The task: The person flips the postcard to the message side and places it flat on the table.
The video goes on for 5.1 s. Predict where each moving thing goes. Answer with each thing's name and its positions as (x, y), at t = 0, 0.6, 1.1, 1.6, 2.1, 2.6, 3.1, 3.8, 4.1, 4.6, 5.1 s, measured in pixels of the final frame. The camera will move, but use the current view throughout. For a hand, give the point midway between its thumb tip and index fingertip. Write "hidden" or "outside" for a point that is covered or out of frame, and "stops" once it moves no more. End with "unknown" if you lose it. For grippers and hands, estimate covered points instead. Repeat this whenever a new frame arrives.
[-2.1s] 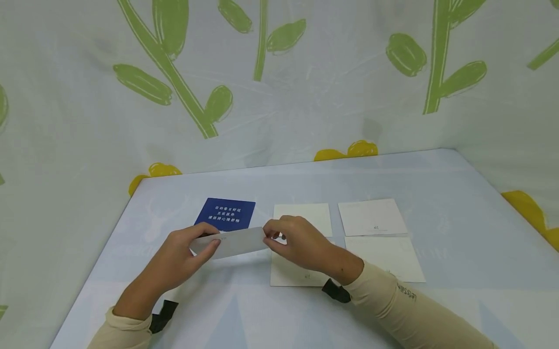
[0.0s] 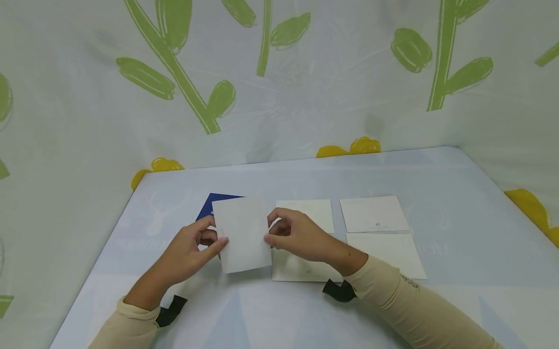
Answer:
postcard with white back: (243, 235) (242, 235) (242, 245) (241, 245) (241, 248) (240, 252) (235, 248) (235, 255) (235, 254) (236, 258) (236, 259)
left hand: (224, 239) (224, 233) (221, 227) (217, 229) (218, 230) (221, 229) (213, 232) (212, 241) (212, 244) (214, 246) (215, 248)
right hand: (264, 236) (264, 239) (262, 240) (262, 240) (263, 238) (263, 240) (257, 239) (253, 248) (252, 249) (254, 252) (257, 251)

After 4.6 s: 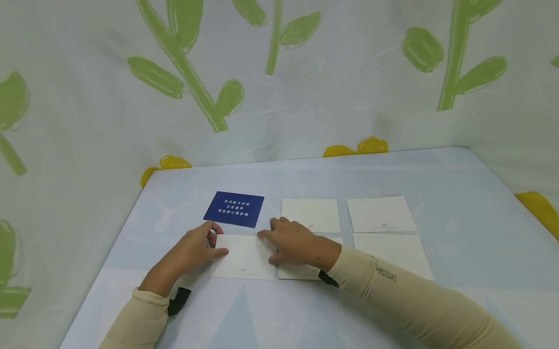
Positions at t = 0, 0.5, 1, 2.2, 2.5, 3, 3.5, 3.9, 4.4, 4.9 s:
left hand: (222, 244) (222, 246) (223, 246) (250, 212) stops
right hand: (261, 250) (264, 250) (266, 263) (267, 264) (267, 264) (269, 263) (269, 264) (268, 257) (268, 211) (264, 197)

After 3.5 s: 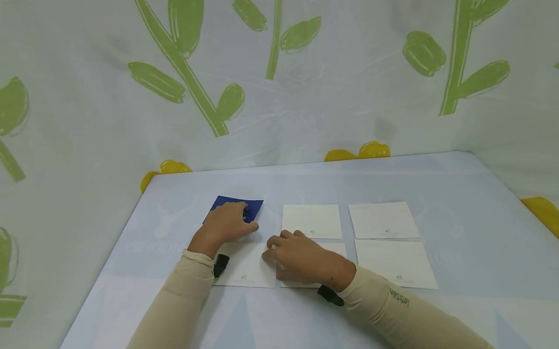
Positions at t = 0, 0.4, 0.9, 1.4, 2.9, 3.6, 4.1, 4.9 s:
dark blue postcard with white back: (234, 211) (235, 210) (236, 210) (237, 208) (246, 204) (251, 200) stops
left hand: (247, 216) (247, 218) (248, 220) (247, 219) (253, 211) (256, 203) (250, 197) (241, 191)
right hand: (269, 270) (268, 263) (268, 215) (265, 201) (263, 195) (269, 189) (268, 186) (271, 194)

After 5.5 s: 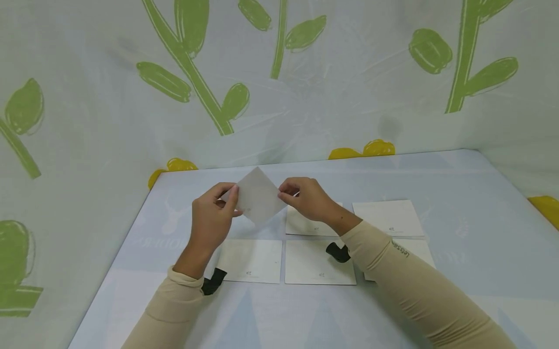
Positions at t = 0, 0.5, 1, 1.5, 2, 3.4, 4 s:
dark blue postcard with white back: (258, 197) (258, 197) (258, 201) (257, 202) (255, 204) (255, 209) (255, 211)
left hand: (238, 190) (231, 194) (229, 195) (228, 195) (226, 197) (227, 208) (227, 211)

